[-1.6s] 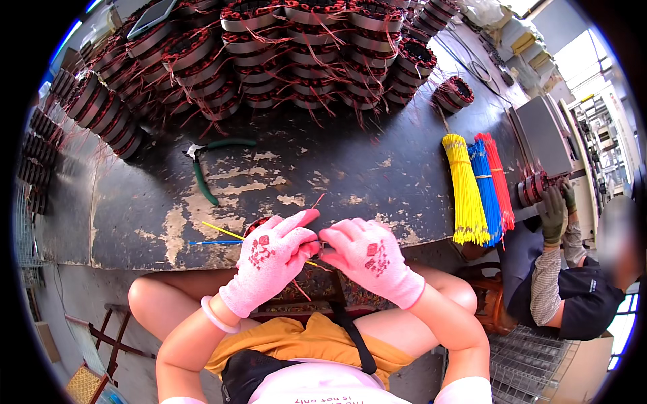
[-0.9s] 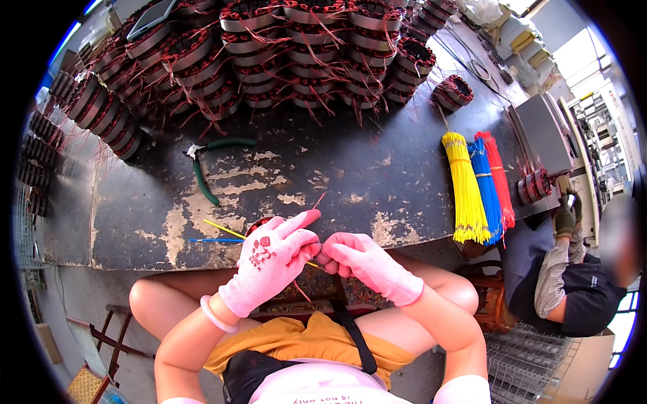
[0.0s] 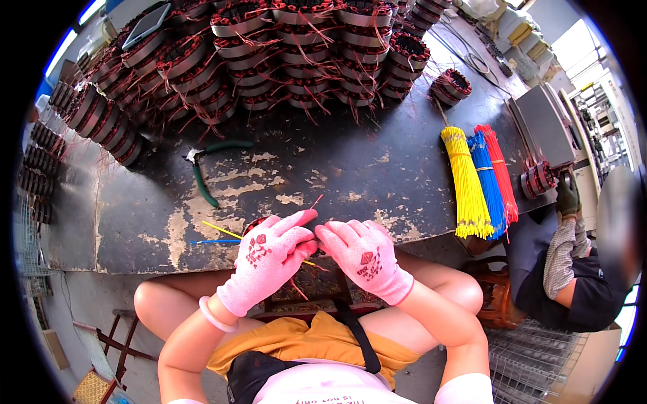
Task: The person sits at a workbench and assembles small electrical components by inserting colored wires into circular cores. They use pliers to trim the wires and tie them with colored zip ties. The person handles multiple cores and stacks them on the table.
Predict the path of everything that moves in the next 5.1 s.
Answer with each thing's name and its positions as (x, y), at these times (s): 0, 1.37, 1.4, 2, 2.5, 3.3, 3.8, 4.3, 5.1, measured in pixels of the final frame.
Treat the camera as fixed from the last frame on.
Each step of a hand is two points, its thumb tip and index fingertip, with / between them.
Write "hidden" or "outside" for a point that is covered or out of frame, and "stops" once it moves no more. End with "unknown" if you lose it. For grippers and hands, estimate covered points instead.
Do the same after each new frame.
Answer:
round stator core with red windings: (263, 234) hidden hidden (278, 244) (278, 250) (278, 250) (278, 250) hidden hidden
red lead wire: hidden hidden hidden (498, 214) (516, 236) (247, 241) (253, 237) (243, 241) (252, 238)
blue lead wire: (253, 242) (246, 240) (244, 240) (271, 236) (256, 236) stops
left hand: (306, 244)/(307, 237) (286, 243)/(294, 224) (282, 239)/(290, 219) (271, 233)/(280, 214) (289, 240)/(296, 209) (276, 234)/(289, 212) (289, 227)/(291, 215) (293, 231)/(293, 223) (305, 237)/(305, 229)
right hand: (322, 249)/(318, 231) (307, 239)/(317, 251) (306, 238)/(317, 251) (521, 225)/(510, 242) (513, 263)/(504, 270) (335, 244)/(349, 228) (319, 234)/(319, 227) (320, 222)/(315, 216) (323, 242)/(321, 206)

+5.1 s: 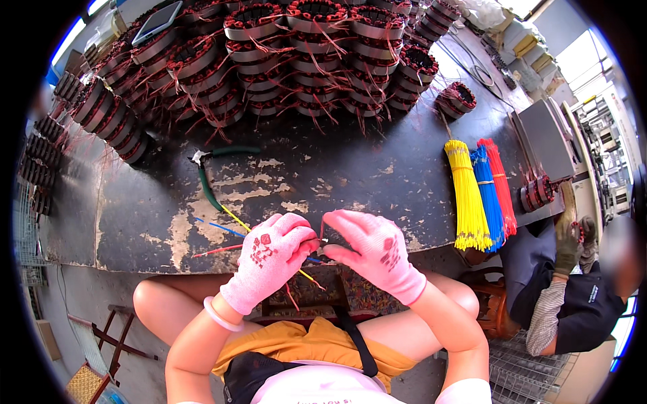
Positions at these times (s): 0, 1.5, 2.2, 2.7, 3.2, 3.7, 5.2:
left hand: (310, 245)/(310, 238) (310, 247)/(313, 240) (312, 249)/(313, 242) (312, 249)/(313, 243) (312, 251)/(314, 244) (313, 250)/(313, 243) (301, 260)/(307, 223)
right hand: (327, 251)/(328, 216) (330, 253)/(325, 253) (326, 251)/(324, 252) (324, 243)/(321, 255) (334, 255)/(329, 260) (326, 243)/(327, 255) (332, 241)/(333, 244)

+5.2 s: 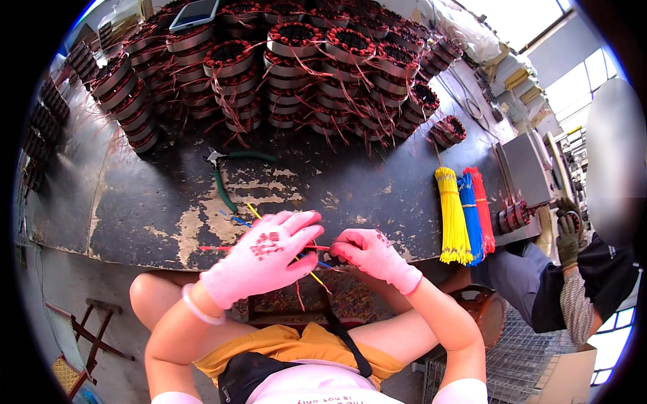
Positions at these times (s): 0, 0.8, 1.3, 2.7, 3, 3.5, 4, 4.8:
round stator core with red windings: (295, 259) (283, 261) (278, 252) (267, 214) (269, 216) (269, 216) (267, 219) (262, 218)
green-handled cutting pliers: (223, 165) (225, 167) (286, 164) (348, 231) (341, 238) (338, 237) (346, 232) (336, 227)
red lead wire: (267, 247) hidden hidden (265, 216) (267, 214) (267, 213) (258, 236) (257, 234)
yellow lead wire: (289, 248) (304, 241) (293, 232) (263, 216) (263, 216) (262, 216) (266, 219) (257, 222)
blue lead wire: (278, 240) (288, 238) (283, 232) (256, 216) (256, 216) (255, 216) (260, 221) (254, 226)
left hand: (310, 263)/(319, 230) (318, 280)/(322, 228) (307, 268)/(304, 215) (269, 249)/(268, 185) (270, 249)/(274, 187) (270, 248)/(274, 187) (274, 250)/(259, 192) (274, 246)/(247, 193)
right hand: (335, 249)/(334, 252) (241, 194)/(270, 148) (328, 166)/(295, 183) (349, 237)/(334, 247) (342, 253)/(331, 258) (337, 251)/(330, 260) (349, 237)/(333, 250) (340, 231)/(326, 245)

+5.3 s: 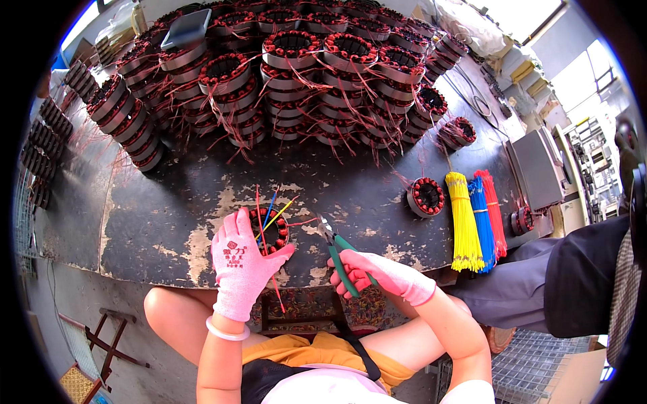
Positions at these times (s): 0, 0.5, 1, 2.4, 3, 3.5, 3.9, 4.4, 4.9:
round stator core with red windings: (265, 232) (262, 233) (99, 238) (92, 239) stops
round stator core with red windings: (426, 197) (426, 197) (426, 197) (346, 238) (319, 250) (313, 255) (307, 259) (315, 263) (315, 263)
green-handled cutting pliers: (337, 247) (344, 243) (204, 220) (187, 214) stops
red lead wire: (266, 249) (260, 249) (93, 237) hidden hidden hidden hidden (92, 242) (92, 242)
yellow lead wire: (261, 234) (255, 232) (101, 234) hidden hidden hidden hidden hidden (98, 235)
blue lead wire: (261, 234) (260, 229) (98, 237) hidden hidden hidden hidden hidden hidden
yellow lead wire: hidden hidden hidden hidden hidden (459, 225) (476, 276) (286, 271) (281, 255)
left hand: (285, 249)/(240, 209) (284, 252)/(242, 210) (109, 254)/(92, 223) (346, 295)/(361, 267) (321, 267)/(328, 243) (313, 274)/(319, 246) (300, 294)/(316, 277) (316, 277)/(322, 265) (310, 255)/(314, 243)
right hand: (340, 250)/(330, 268) (348, 247)/(336, 256) (219, 239)/(221, 200) (329, 273)/(334, 257) (383, 211)/(391, 191) (466, 255)/(467, 259) (481, 311)/(480, 311) (353, 273)/(352, 257) (337, 274)/(335, 258)

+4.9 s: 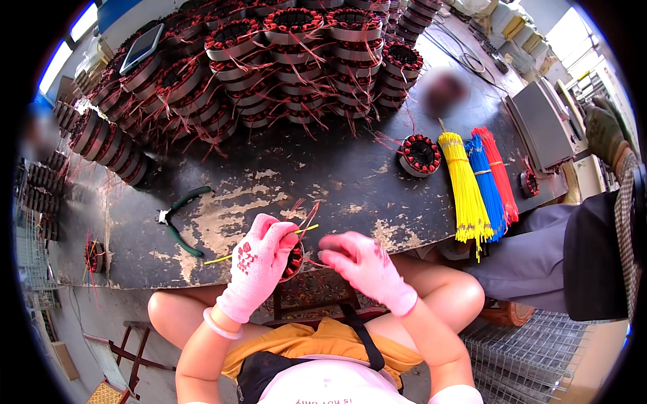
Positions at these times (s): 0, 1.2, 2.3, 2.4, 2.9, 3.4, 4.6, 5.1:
round stator core with red windings: (282, 258) (282, 258) (270, 243) (269, 243) (272, 244) (273, 248) stops
yellow lead wire: (261, 244) (270, 248) (277, 249) (276, 248) (275, 249) stops
left hand: (291, 241)/(292, 228) (317, 251)/(316, 242) (318, 253)/(318, 245) (317, 251)/(318, 242) (316, 254)/(318, 244) (316, 256)/(315, 248) (314, 262)/(318, 252) (318, 262)/(320, 251)
right hand: (324, 258)/(322, 240) (331, 237)/(331, 232) (335, 245)/(340, 229) (332, 243)/(335, 230) (331, 245)/(331, 261) (337, 260)/(333, 237) (331, 249)/(334, 268) (337, 259)/(341, 256)

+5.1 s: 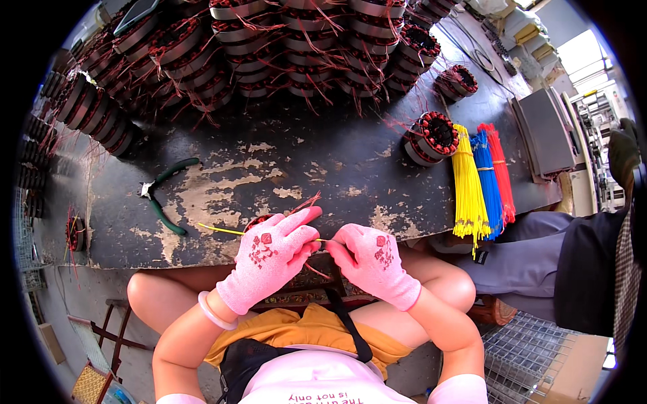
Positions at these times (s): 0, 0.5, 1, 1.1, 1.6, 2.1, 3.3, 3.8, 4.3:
round stator core with red windings: (264, 232) (269, 234) (265, 245) (262, 245) (262, 240) (276, 247) (276, 247) (276, 247) hidden
yellow lead wire: (263, 235) (249, 246) (252, 241) (249, 240) (246, 235) (256, 238) stops
blue lead wire: hidden hidden hidden (486, 194) (500, 192) (245, 253) (245, 242) (253, 234) (246, 232)
left hand: (310, 247)/(313, 236) (285, 237)/(291, 218) (276, 227)/(283, 210) (273, 227)/(280, 210) (273, 226)/(281, 205) (293, 264)/(308, 253) (280, 228)/(284, 202) (296, 232)/(301, 218) (305, 237)/(304, 226)
right hand: (330, 245)/(335, 242) (317, 242)/(318, 239) (466, 215)/(464, 221) (493, 228)/(494, 240) (508, 242)/(513, 237) (474, 321)/(412, 204) (318, 238)/(319, 216) (323, 238)/(324, 226) (321, 225)/(317, 215)

